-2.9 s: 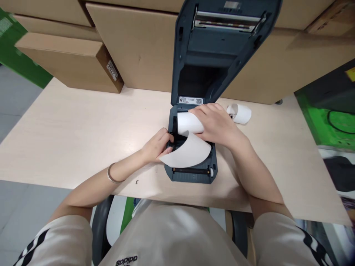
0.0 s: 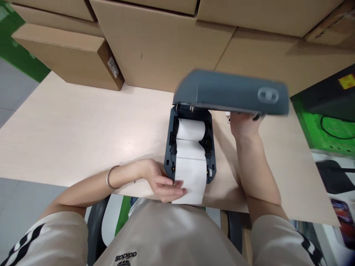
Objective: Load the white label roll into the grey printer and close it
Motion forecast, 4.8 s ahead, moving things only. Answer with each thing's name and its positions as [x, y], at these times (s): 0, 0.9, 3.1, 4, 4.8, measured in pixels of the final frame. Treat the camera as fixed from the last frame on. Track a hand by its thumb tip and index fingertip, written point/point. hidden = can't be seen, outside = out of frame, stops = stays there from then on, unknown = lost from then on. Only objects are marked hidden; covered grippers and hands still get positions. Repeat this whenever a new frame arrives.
grey printer's hinged lid: [229, 92] [195, 140] hidden [218, 49] [218, 49]
large white label roll: [191, 130] [191, 130] [191, 130] [189, 129] [237, 124]
left hand: [177, 185]/[181, 195] [179, 186]/[180, 186] [173, 158]/[180, 146] [173, 154]/[172, 149] [173, 154]/[172, 149]
right hand: [259, 88]/[209, 83] [198, 175]/[183, 126] unknown

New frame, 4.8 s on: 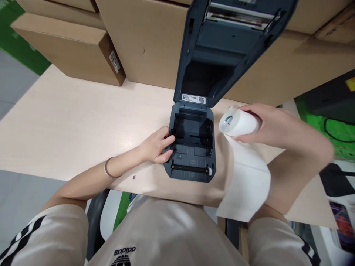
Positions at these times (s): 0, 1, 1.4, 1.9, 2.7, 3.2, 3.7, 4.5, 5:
large white label roll: [240, 123] [222, 122] stops
small white paper roll: [234, 115] [234, 115] [238, 113] [245, 111] [188, 130] [205, 120] [184, 139] [184, 137] [201, 114]

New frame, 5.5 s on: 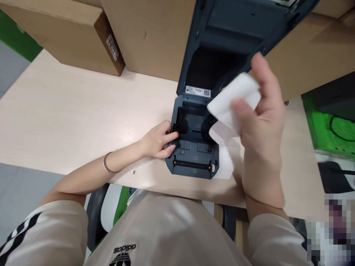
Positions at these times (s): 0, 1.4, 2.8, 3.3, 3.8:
grey printer's hinged lid: [232, 35] [232, 35] [234, 36] [210, 130] [201, 135]
small white paper roll: [234, 100] hidden [193, 129] hidden hidden
left hand: [176, 147]/[177, 139] [175, 147]/[177, 139] [182, 179]/[185, 177] unknown

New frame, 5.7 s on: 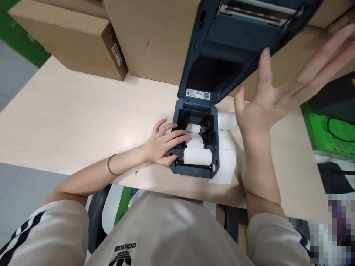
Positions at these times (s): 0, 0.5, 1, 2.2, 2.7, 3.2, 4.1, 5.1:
grey printer's hinged lid: [236, 41] [230, 45] stops
large white label roll: [226, 120] [226, 120] [226, 120] [226, 120] [223, 119] [216, 120] [198, 124] [197, 123]
small white paper roll: [194, 130] [193, 130] hidden [241, 112] stops
left hand: [177, 157]/[190, 137] [177, 159]/[192, 136] [176, 159]/[181, 143] stops
right hand: [220, 105]/[216, 78] [198, 124]/[192, 120] unknown

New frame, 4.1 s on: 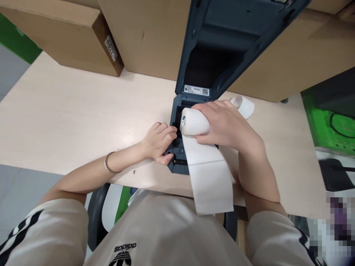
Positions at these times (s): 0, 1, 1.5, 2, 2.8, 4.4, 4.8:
grey printer's hinged lid: [229, 35] [229, 35] [229, 35] [229, 35] [243, 55] [200, 131] [201, 131]
left hand: [175, 157]/[178, 140] [175, 157]/[178, 140] [175, 156]/[179, 139] [172, 185]/[179, 172] [177, 182]/[179, 182] unknown
right hand: [200, 134]/[192, 112] [166, 171]/[181, 137] [172, 182]/[180, 147] [231, 111]/[236, 124] [302, 60]/[239, 42] [198, 166]/[181, 145] [192, 164]/[176, 145]

